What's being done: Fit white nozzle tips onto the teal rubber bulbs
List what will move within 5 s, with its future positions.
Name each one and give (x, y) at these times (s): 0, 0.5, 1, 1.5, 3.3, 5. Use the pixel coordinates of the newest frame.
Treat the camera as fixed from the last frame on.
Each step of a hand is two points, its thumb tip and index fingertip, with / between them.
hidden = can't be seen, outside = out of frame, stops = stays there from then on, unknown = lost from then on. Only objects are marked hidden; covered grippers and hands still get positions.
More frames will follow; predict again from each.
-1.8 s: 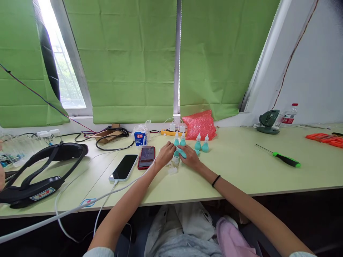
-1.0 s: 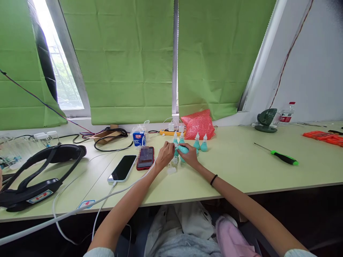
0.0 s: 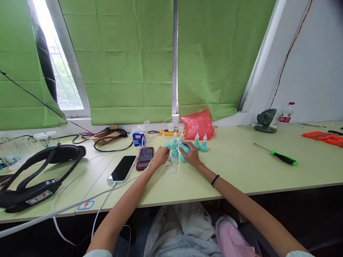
teal rubber bulb: (185, 148) (194, 152) stops
teal rubber bulb: (183, 158) (179, 154) (179, 156) (176, 158) (177, 163) (177, 163)
right hand: (181, 148)/(181, 143) (175, 155)/(173, 151) (174, 157)/(174, 155) (171, 159)/(172, 156) (176, 157)/(178, 158) (197, 166)/(196, 168)

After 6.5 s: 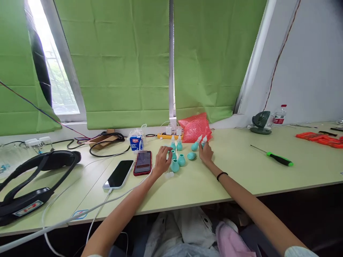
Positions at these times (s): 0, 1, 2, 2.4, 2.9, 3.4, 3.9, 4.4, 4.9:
teal rubber bulb: (175, 166) (177, 166) (183, 161) (185, 160) hidden hidden hidden hidden hidden
teal rubber bulb: (203, 145) (185, 157) (195, 147) (189, 154) (189, 153) (183, 158) (186, 156) (185, 157) (186, 162)
left hand: (172, 152)/(175, 152) (178, 163)/(179, 159) (183, 148)/(182, 145) (184, 149)/(184, 146) (187, 146)/(186, 145) (183, 152)/(180, 155) (181, 164)/(179, 160) (178, 158)/(178, 156) (178, 157)/(181, 157)
right hand: (201, 144)/(202, 143) (181, 159)/(183, 157) (191, 145)/(192, 146) (186, 155)/(190, 156) (186, 154)/(185, 151) (179, 160)/(180, 162) (183, 159)/(185, 156) (181, 159)/(179, 157) (178, 155)/(178, 158)

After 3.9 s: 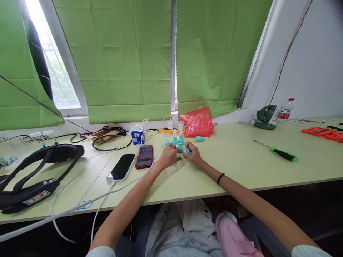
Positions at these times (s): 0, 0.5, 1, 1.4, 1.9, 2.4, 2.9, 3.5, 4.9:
left hand: (182, 158)/(180, 154) (179, 152)/(179, 150) (179, 151)/(181, 152) (179, 151)/(179, 152) (181, 151)/(180, 150) (181, 151)/(180, 151) (179, 151)/(178, 150) (182, 155)/(181, 151) (182, 152)/(181, 150)
right hand: (184, 153)/(186, 150) (182, 153)/(180, 152) stops

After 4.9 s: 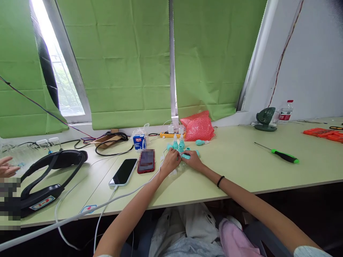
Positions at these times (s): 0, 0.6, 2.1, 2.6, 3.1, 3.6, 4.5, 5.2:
right hand: (183, 158)/(180, 156) (185, 154)/(183, 153) (185, 155)/(183, 152) (185, 155)/(183, 153) (182, 154)/(183, 153) (179, 164)/(181, 164) (182, 153)/(185, 156) (183, 156)/(183, 151)

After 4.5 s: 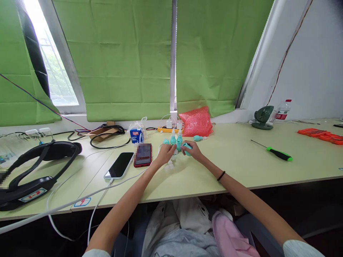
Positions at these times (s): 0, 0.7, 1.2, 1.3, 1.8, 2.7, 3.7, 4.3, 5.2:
teal rubber bulb: (198, 138) (198, 138) (198, 138) (198, 138) (197, 140) (184, 143) (178, 160) (180, 157) (183, 152)
left hand: (178, 149)/(175, 152) (181, 158)/(178, 155) (177, 160)/(173, 161) (175, 167)/(172, 165) (174, 171)/(178, 167) (174, 148)/(175, 149) (173, 143)/(171, 146) (173, 149)/(173, 147) (176, 146)/(176, 142)
right hand: (180, 147)/(182, 150) (180, 151)/(181, 146) (191, 139)/(191, 133) (194, 138)/(196, 129) (196, 142)/(199, 136) (184, 151)/(186, 148) (171, 170)/(173, 167) (177, 157)/(174, 157) (179, 153)/(180, 146)

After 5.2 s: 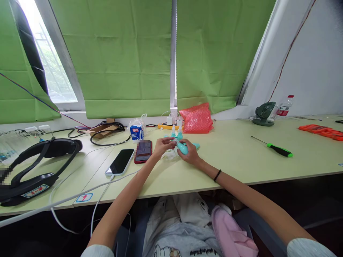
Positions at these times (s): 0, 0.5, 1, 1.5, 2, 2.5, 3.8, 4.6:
teal rubber bulb: (183, 148) (183, 148) (183, 149) (184, 148) (185, 146) (189, 144) (179, 154) (193, 136)
left hand: (176, 142)/(175, 139) (177, 142)/(175, 141) (176, 143)/(176, 144) (176, 142)/(176, 145) (175, 141)/(177, 141) (174, 141)/(175, 141) (177, 146)/(176, 145) (177, 149)/(175, 148)
right hand: (179, 149)/(180, 142) (179, 148)/(180, 142) (180, 149)/(180, 143) (180, 149)/(180, 144) (181, 147)/(181, 142) (184, 144)/(184, 141) (174, 156)/(175, 155) (191, 136)/(192, 137)

